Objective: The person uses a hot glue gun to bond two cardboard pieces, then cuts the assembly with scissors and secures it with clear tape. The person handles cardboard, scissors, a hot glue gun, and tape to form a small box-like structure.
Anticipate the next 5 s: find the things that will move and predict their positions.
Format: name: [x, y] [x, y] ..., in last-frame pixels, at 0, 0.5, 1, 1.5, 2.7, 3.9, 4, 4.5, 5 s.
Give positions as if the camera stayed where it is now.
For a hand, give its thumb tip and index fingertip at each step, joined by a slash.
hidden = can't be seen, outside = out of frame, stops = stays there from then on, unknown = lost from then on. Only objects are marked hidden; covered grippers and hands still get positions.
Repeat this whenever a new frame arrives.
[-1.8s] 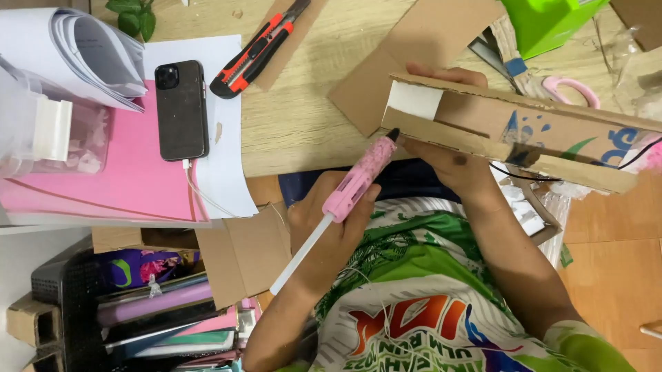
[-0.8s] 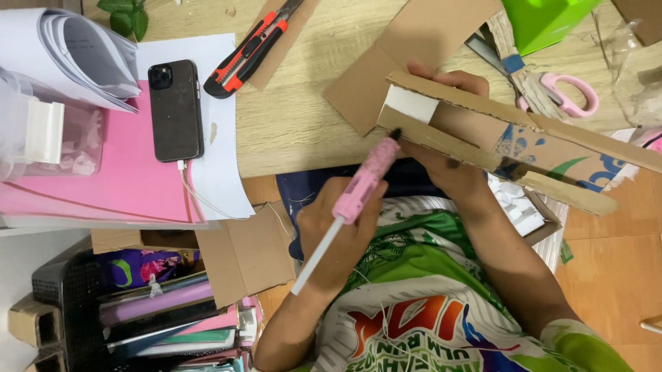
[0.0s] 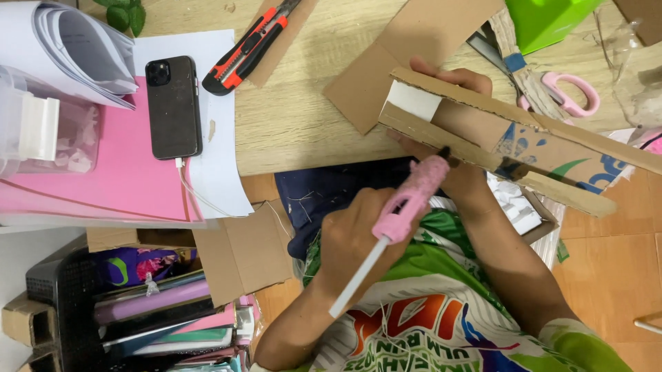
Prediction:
pink hot glue gun: [412, 197] [397, 183] [484, 240] [518, 248] [451, 223] [300, 75] stops
long folded cardboard box: [507, 142] [512, 142] [511, 140] [510, 142] [504, 141] [358, 95] [365, 99] [362, 112] [366, 112]
left hand: [426, 208]/[393, 202] [412, 192]/[383, 196] [470, 238]/[463, 221] [498, 240]/[482, 242] [465, 238]/[438, 214] [321, 136]/[350, 96] [306, 155]/[310, 87] [332, 167]/[312, 103] [359, 175]/[321, 112]
right hand: [397, 134]/[443, 82] [417, 129]/[445, 81] [401, 126]/[448, 73] [416, 124]/[454, 73] [403, 125]/[446, 69] [403, 227]/[398, 103] [385, 225]/[422, 100] [396, 229]/[398, 132] [402, 225]/[402, 129]

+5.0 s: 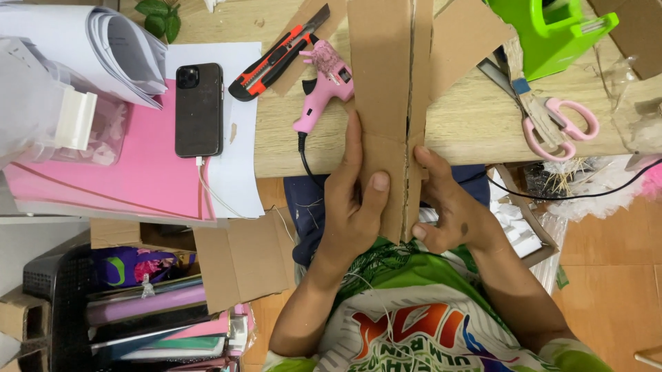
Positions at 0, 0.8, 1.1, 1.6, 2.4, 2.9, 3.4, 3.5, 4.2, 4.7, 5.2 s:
long folded cardboard box: [388, 119] [322, 112] [325, 121] [404, 157] [430, 192] [413, 176] [399, 265] [400, 265] [360, 153] [377, 149] [387, 266]
pink-handled scissors: [540, 114] [540, 114] [540, 114] [540, 114] [540, 114] [540, 114] [540, 114] [540, 114] [540, 114] [540, 114] [552, 127]
left hand: [379, 175]/[348, 116] [350, 164]/[282, 125] [376, 168]/[354, 126] [405, 210]/[384, 175] [392, 222]/[411, 175] [396, 205]/[395, 167] [379, 214]/[375, 187] [379, 216]/[380, 187] [357, 189]/[381, 159] [373, 166]/[377, 150] [379, 252]/[358, 227]
right hand: [413, 228]/[419, 138] [383, 217]/[385, 142] [394, 207]/[386, 153] [449, 191]/[467, 88] [458, 205]/[481, 206] [454, 186]/[454, 173] [466, 280]/[491, 241] [475, 272]/[478, 256] [420, 207]/[421, 165] [455, 156]/[449, 130] [550, 138]/[570, 100]

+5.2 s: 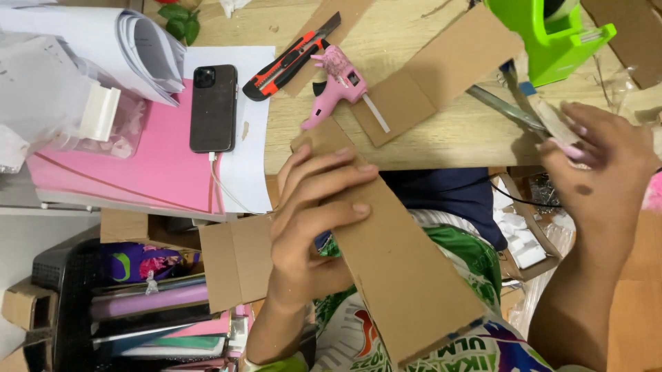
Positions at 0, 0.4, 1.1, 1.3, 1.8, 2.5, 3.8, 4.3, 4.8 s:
long folded cardboard box: [385, 248] [373, 200] [358, 173] [345, 165] [340, 140] [335, 141] [334, 149] [342, 152] [289, 142]
pink-handled scissors: [548, 130] [586, 139] [577, 153] [537, 214] [495, 189] [460, 187] [457, 177] [457, 181] [487, 153]
bundle of strips with blue band: [529, 90] [543, 94] [520, 98] stops
left hand: [378, 236]/[359, 212] [373, 195]/[345, 161] [359, 165]/[334, 145] [343, 150]/[320, 132] [328, 150]/[349, 136] [335, 139]/[343, 133] [344, 146]/[351, 142] [347, 148]/[359, 144] [292, 147]/[301, 127]
right hand: [546, 141]/[565, 105] [593, 162]/[615, 141] [609, 179]/[571, 152] [560, 247]/[560, 188] [483, 206]/[511, 182] [461, 198]/[495, 211] [489, 173]/[483, 191] [477, 174]/[481, 202] [520, 150]/[530, 170]

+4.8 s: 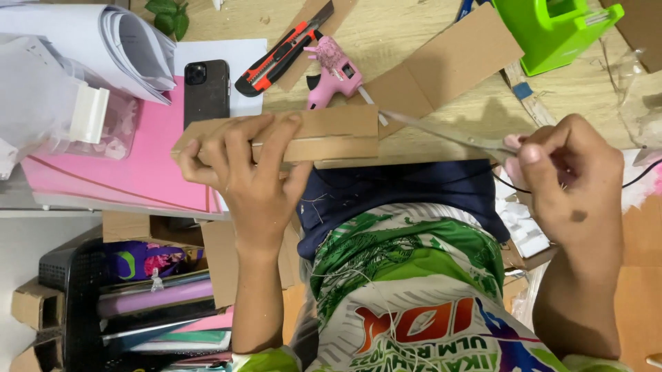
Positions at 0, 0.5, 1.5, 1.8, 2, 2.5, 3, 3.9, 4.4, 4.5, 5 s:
long folded cardboard box: [284, 139] [334, 108] [434, 131] [392, 109] [410, 100] [407, 104] [284, 86] [207, 92] [212, 88] [215, 88] [247, 74]
pink-handled scissors: [491, 146] [454, 80] [471, 86] [471, 86] [471, 86] [471, 86] [454, 69] [399, 189] [395, 191] [396, 191] [402, 192]
left hand: [287, 144]/[296, 124] [327, 149]/[298, 97] [426, 209]/[405, 134] [409, 182]/[376, 116] [408, 189]/[356, 110] [416, 214]/[400, 133] [312, 158]/[303, 101] [282, 175]/[254, 119] [277, 173]/[243, 116] [279, 171]/[251, 117] [287, 162]/[268, 110]
right hand: [526, 143]/[537, 163] [438, 121]/[472, 86] [477, 74]/[483, 36] [403, 148]/[394, 112] [418, 131]/[407, 99] [417, 140]/[403, 117] [470, 118]/[469, 69] [418, 213]/[412, 177] [404, 211]/[400, 190] [410, 208]/[405, 185] [411, 211]/[409, 187]

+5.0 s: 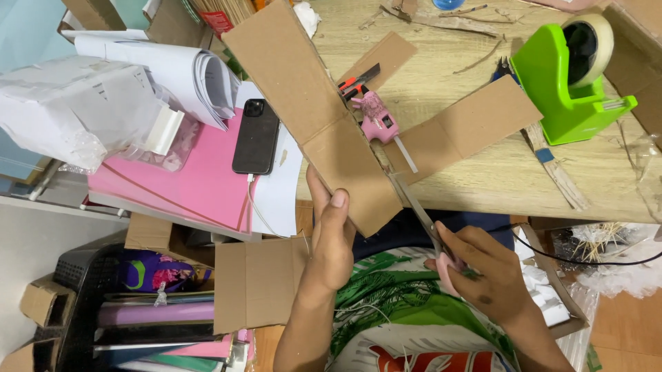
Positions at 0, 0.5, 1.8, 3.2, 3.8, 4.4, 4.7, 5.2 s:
long folded cardboard box: [316, 119] [324, 122] [331, 121] [377, 161] [407, 156] [392, 154] [390, 161] [331, 180]
pink-handled scissors: [431, 232] [428, 231] [424, 233] [470, 227] [461, 179] [463, 179] [484, 172] [476, 223]
left hand: [339, 192]/[323, 148] [346, 197]/[319, 174] [341, 184]/[336, 142] [359, 182]/[390, 173] [412, 189]/[404, 166] [399, 181]/[378, 155] [387, 176]/[381, 148] [362, 185]/[360, 153]
right hand: [436, 253]/[437, 229] [438, 257]/[434, 221] [432, 261]/[430, 224] [454, 261]/[466, 221] [432, 217]/[462, 179] [425, 211]/[455, 172] [447, 199]/[475, 164] [439, 264]/[458, 216]

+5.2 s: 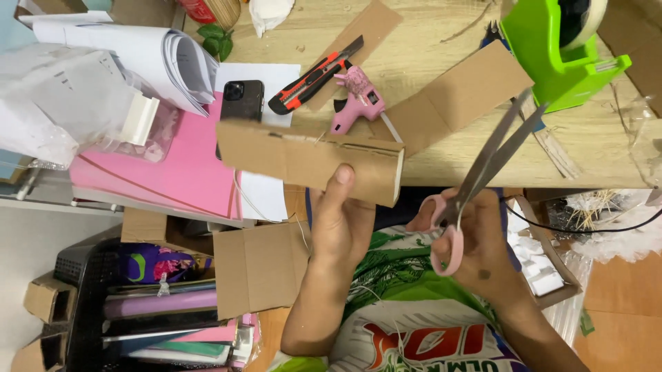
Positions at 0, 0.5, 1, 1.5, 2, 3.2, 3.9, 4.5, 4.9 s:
long folded cardboard box: [310, 161] [309, 179] [365, 161] [349, 188] [348, 188] [373, 192] [393, 169] [399, 169] [403, 181]
pink-handled scissors: [460, 198] [453, 197] [513, 166] [472, 195] [441, 215] [447, 210] [455, 199] [455, 199] [467, 200]
left hand: [343, 165]/[341, 132] [360, 189]/[334, 144] [437, 237]/[433, 227] [391, 192]/[391, 147] [401, 185]/[392, 144] [419, 189]/[424, 154] [430, 205]/[423, 135] [424, 202]/[420, 139] [433, 230]/[414, 142]
right hand: [425, 242]/[443, 192] [426, 244]/[438, 193] [449, 188]/[499, 158] [449, 247]/[459, 193] [428, 266]/[436, 209] [432, 248]/[446, 212] [441, 241]/[455, 199] [436, 231]/[457, 204] [447, 237]/[463, 192]

